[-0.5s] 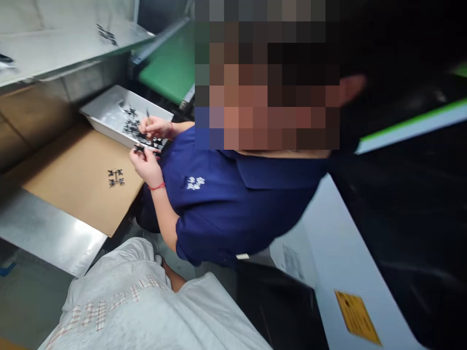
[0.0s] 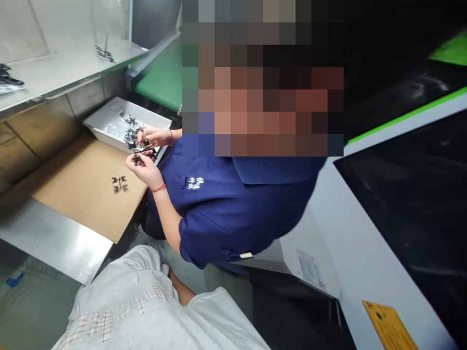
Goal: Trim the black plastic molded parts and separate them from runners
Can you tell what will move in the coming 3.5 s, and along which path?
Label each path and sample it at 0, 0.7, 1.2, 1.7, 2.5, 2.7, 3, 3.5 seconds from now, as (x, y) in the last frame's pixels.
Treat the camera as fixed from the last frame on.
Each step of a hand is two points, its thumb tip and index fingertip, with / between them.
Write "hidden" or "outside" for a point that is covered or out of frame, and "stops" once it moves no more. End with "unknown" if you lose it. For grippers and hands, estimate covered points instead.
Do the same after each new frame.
black plastic runner with molded parts: (142, 149) (128, 136) (129, 128) (134, 129) (142, 130) (141, 130) (130, 136) (141, 134)
small metal trimming knife: (140, 123) (115, 116) (123, 110) (128, 113) (136, 113) (137, 96) (135, 92) (149, 121)

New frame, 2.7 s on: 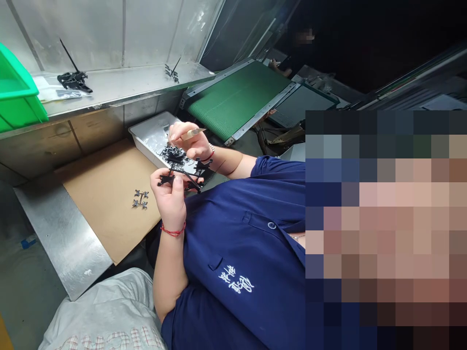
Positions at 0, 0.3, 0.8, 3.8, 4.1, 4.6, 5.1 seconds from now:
black plastic runner with molded parts: (182, 173) (167, 177) (182, 179) (195, 193) (194, 192) (172, 188) (154, 185)
small metal trimming knife: (193, 133) (192, 125) (196, 159) hidden hidden hidden (168, 170)
left hand: (179, 173)/(167, 173) (164, 179)/(153, 180) (177, 180)/(167, 179) (186, 185)/(186, 184) (186, 184)/(187, 182) unknown
right hand: (193, 158)/(175, 141) (195, 143)/(181, 137) (202, 163)/(189, 162) unknown

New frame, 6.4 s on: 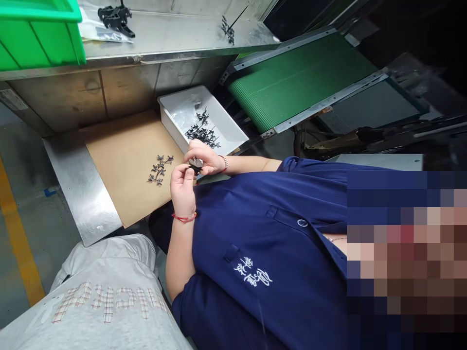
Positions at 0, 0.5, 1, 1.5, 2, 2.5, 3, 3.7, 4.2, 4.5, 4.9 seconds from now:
black plastic runner with molded parts: (163, 163) (163, 163) (163, 163) (163, 163) (163, 163) (165, 157) (174, 167) (162, 165) stops
small metal trimming knife: (197, 162) (202, 164) (206, 160) (203, 165) (176, 138) (174, 145) (193, 162) (201, 166) (204, 166) (207, 159) (206, 158)
left hand: (191, 167)/(190, 169) (199, 167)/(196, 170) (197, 167)/(195, 170) (198, 168)/(197, 171) (172, 174)/(166, 181) (163, 175)/(161, 179) (164, 170)/(164, 173) (192, 169)/(192, 172) (195, 169)/(194, 172) (195, 167)/(193, 171) (189, 167)/(187, 170)
right hand: (202, 174)/(182, 163) (202, 176)/(198, 163) (214, 171)/(191, 159) (212, 175)/(194, 169) (178, 146)/(171, 143) (167, 149)/(169, 150) (186, 165)/(184, 163) (209, 179)/(191, 167) (208, 178)/(196, 165) (212, 178)/(189, 159) (202, 166)/(191, 155)

